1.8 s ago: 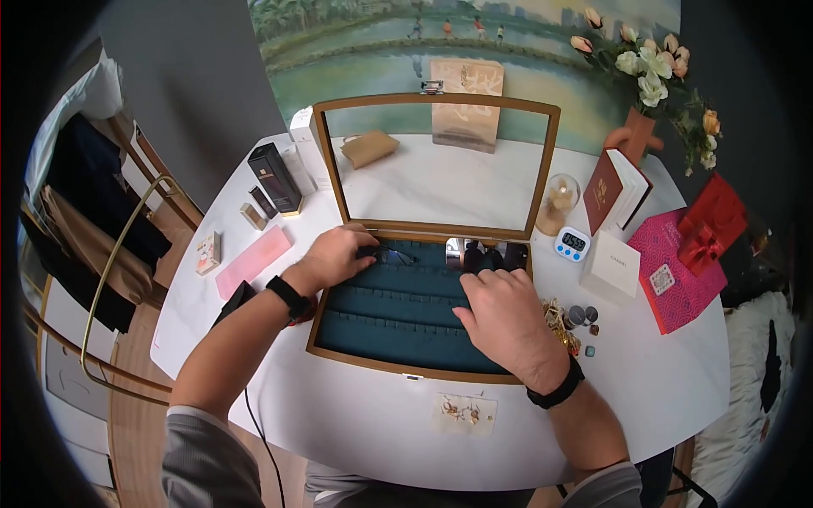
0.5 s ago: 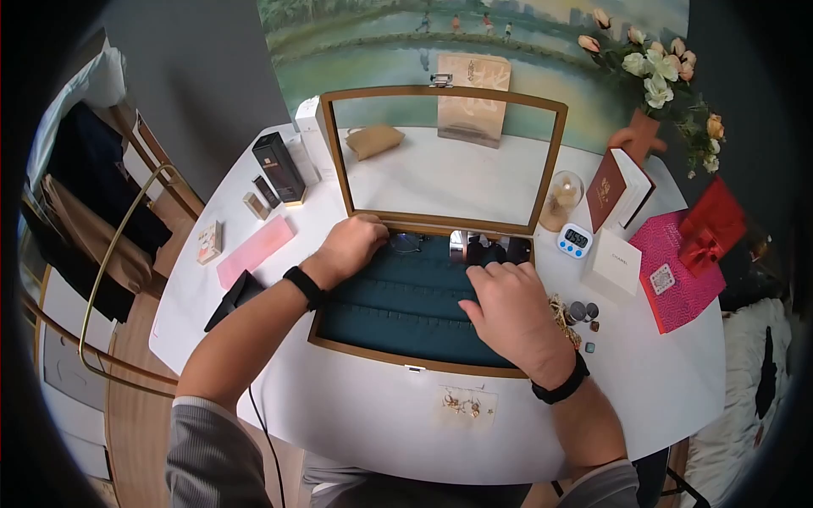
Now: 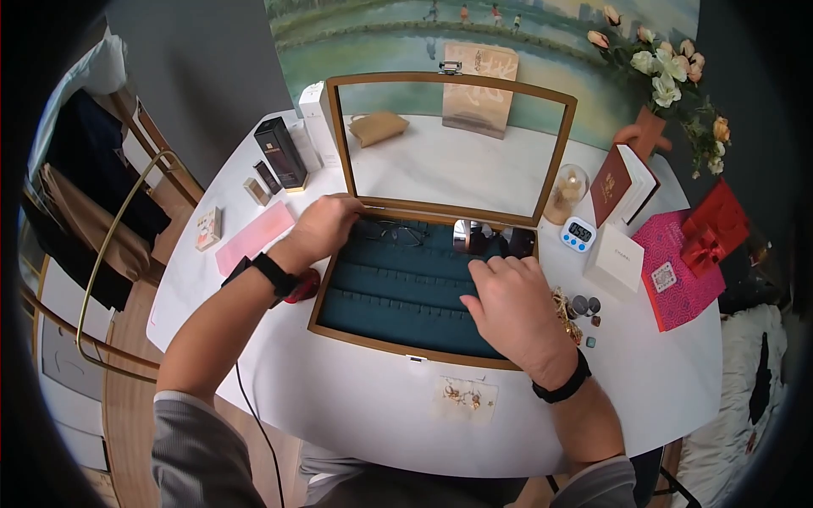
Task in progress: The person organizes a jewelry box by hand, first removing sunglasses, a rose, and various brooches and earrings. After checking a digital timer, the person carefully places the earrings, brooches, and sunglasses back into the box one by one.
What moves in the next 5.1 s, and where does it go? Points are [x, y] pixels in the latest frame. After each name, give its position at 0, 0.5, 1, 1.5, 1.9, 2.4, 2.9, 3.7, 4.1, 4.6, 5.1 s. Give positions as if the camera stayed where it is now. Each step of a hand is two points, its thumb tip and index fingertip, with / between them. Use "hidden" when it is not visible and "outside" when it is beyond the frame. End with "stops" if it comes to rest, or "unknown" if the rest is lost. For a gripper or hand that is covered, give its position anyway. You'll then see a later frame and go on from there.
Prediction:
left hand: [351, 217]/[361, 210] [339, 233]/[361, 219] [418, 331]/[422, 326] [425, 370]/[398, 374] [424, 367]/[398, 370] [431, 389]/[404, 389] [434, 390]/[406, 390] [293, 295]/[295, 262] [289, 293]/[289, 263] [329, 314]/[346, 276] [408, 364]/[418, 360]
right hand: [469, 298]/[480, 282] [445, 340]/[446, 309] [454, 355]/[451, 348] [503, 344]/[518, 361] [475, 372]/[502, 390] [474, 376]/[501, 388] [467, 379]/[491, 387] [475, 375]/[496, 385] [473, 376]/[494, 386] [479, 370]/[494, 378] [604, 314]/[605, 304]

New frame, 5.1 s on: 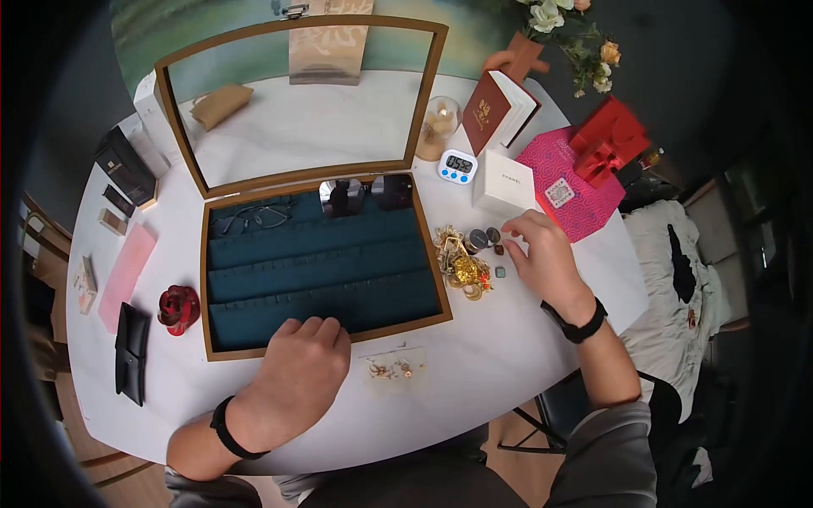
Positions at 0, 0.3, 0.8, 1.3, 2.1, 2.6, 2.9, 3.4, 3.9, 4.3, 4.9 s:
small round silver-lidded jar: [478, 239] [479, 238] [397, 196] [305, 201] stops
small round silver-lidded jar: [493, 235] [493, 235] [493, 235] [493, 235] [493, 235] [482, 237] [453, 212] [225, 252] [216, 255] stops
left hand: [321, 362]/[330, 354] [315, 362]/[326, 348] [312, 367]/[317, 356] [316, 373]/[321, 350] [310, 367]/[319, 355] [311, 363]/[318, 355] [318, 363]/[321, 356] [324, 379]/[327, 359] [327, 374]/[330, 358] [255, 347]/[265, 322] [185, 330]/[171, 295]
right hand: [509, 244]/[508, 234] [500, 240]/[486, 228] [408, 211]/[401, 182] [313, 204]/[310, 202] [493, 219]/[488, 206] [484, 255]/[476, 237] [461, 229]/[459, 210] [236, 258]/[228, 249] [246, 272]/[216, 239] [356, 258]/[363, 244] [370, 244]/[381, 228]

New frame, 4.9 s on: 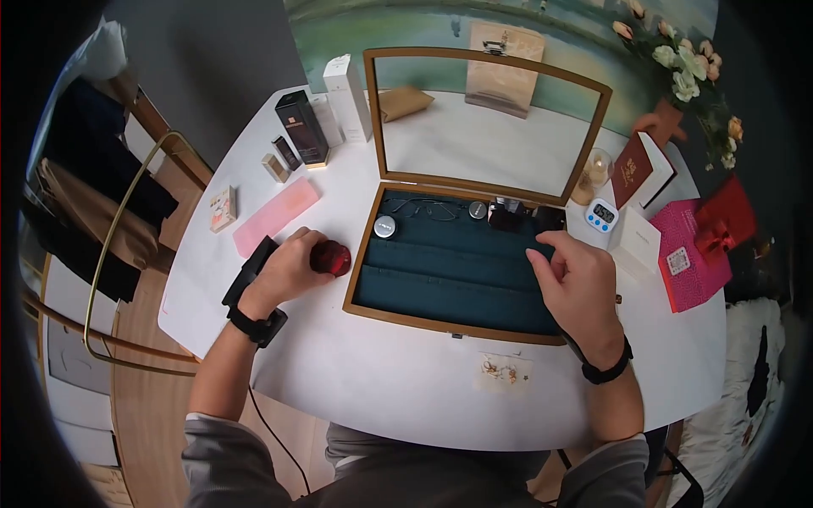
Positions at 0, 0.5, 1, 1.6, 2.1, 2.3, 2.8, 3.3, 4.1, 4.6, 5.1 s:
red rose ornament: [329, 259] [375, 220] [432, 221] [443, 219] [482, 234] [483, 233] [476, 229] stops
large gold flower brooch: [587, 308] [587, 308] [587, 308] [587, 308] [587, 308] [587, 308] [587, 308] [587, 304] [593, 303] [607, 294] [575, 271]
left hand: [328, 278]/[325, 245] [366, 241]/[363, 205] [424, 238]/[424, 207] [426, 236]/[435, 202] [464, 250]/[483, 216] [468, 249]/[486, 212] [469, 310]/[483, 307] [463, 311]/[464, 308] [411, 233]/[426, 208] [432, 250]/[451, 228] [496, 278]/[516, 243]
right hand: [532, 255]/[543, 245] [554, 244]/[565, 236] [551, 248]/[566, 244] [552, 250]/[567, 246] [554, 249]/[568, 243] [555, 249]/[568, 243] [653, 230]/[659, 229] [585, 319]/[593, 295] [587, 315]/[589, 295] [617, 291]/[609, 285] [596, 271]/[590, 260]

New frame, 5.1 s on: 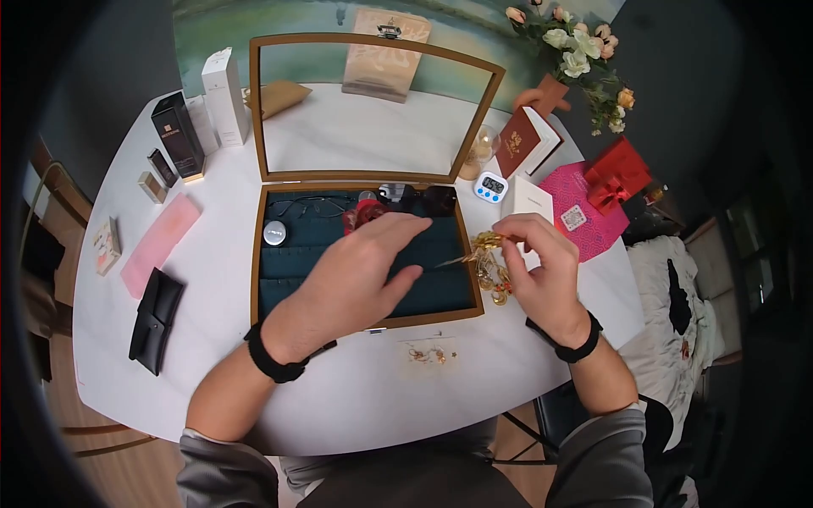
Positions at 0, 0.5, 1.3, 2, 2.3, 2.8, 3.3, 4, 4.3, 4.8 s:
large gold flower brooch: [488, 244] [405, 223] [360, 223] [418, 288] [415, 288] [398, 248] [410, 250] [411, 260] [416, 257] [408, 214]
gold ring-shaped pin: [455, 262] [401, 308] [430, 275] [434, 255] [440, 252] [480, 284] [497, 287] hidden hidden hidden
left hand: [409, 265]/[423, 226] [404, 245]/[413, 208] [348, 228]/[349, 222] [408, 296]/[414, 287] [402, 295]/[409, 286] [385, 253]/[396, 239] [388, 255]/[392, 242] [389, 245]/[406, 237] [397, 241]/[412, 231] [386, 216]/[395, 187]
right hand: [508, 240]/[502, 231] [423, 225]/[420, 210] [433, 269]/[430, 271] [438, 252]/[435, 254] [445, 247]/[439, 251] [484, 277]/[477, 278] [500, 283]/[494, 281] [499, 257]/[494, 246] [407, 288]/[417, 225] [417, 235]/[415, 181]

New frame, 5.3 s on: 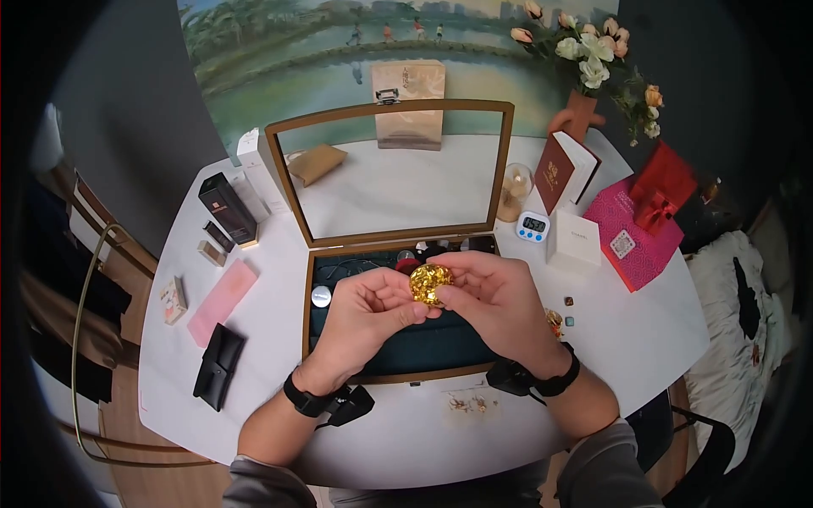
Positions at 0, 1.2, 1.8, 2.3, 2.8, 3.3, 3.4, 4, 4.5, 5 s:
large gold flower brooch: [429, 284] [424, 287] [412, 285] [412, 289] [415, 291] [419, 291] [420, 291] [405, 306] [389, 307] [388, 312]
left hand: [421, 307]/[425, 288] [424, 304]/[426, 277] [409, 285]/[417, 250] [410, 287]/[420, 274] [409, 287]/[420, 284] [415, 297]/[418, 283] [417, 300]/[421, 285] [405, 292]/[407, 281] [406, 296]/[417, 273] [422, 303]/[422, 259]
right hand: [443, 287]/[428, 257] [445, 274]/[445, 286] [437, 288]/[428, 257] [433, 288]/[427, 290] [439, 274]/[432, 303] [443, 272]/[432, 301] [443, 271]/[429, 299] [418, 316]/[412, 290] [421, 322]/[419, 282] [437, 318]/[419, 285]

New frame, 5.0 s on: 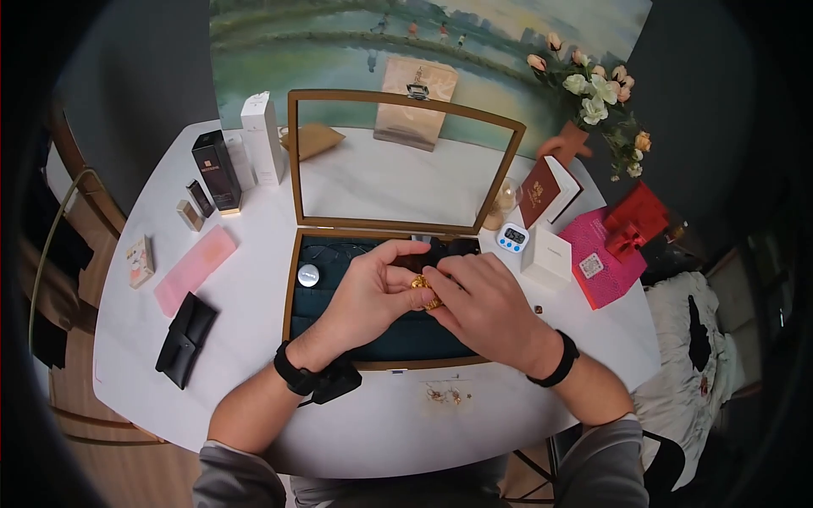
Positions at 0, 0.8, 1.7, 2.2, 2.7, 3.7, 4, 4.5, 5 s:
large gold flower brooch: [426, 292] [435, 273] [438, 282] stops
square open-frame gold brooch: hidden hidden hidden [501, 293] [513, 277] [464, 292] [513, 290] hidden hidden
pearl and gold brooch: hidden hidden [501, 294] [501, 294] [501, 294] [501, 294] [501, 294] [501, 294] [508, 279]
left hand: [426, 292]/[428, 250] [383, 252]/[385, 219] [392, 275]/[402, 252] [401, 285]/[411, 264] [416, 300]/[431, 275] [429, 314]/[443, 291] [424, 348]/[432, 333] [423, 346]/[430, 332] [420, 336]/[427, 318]
right hand: [439, 307]/[431, 273] [443, 288]/[442, 263] [522, 299]/[519, 289] [507, 298]/[507, 293] [515, 274]/[509, 274] [468, 285]/[467, 283] [519, 281]/[514, 281] [516, 298]/[518, 294] [503, 295]/[507, 276]

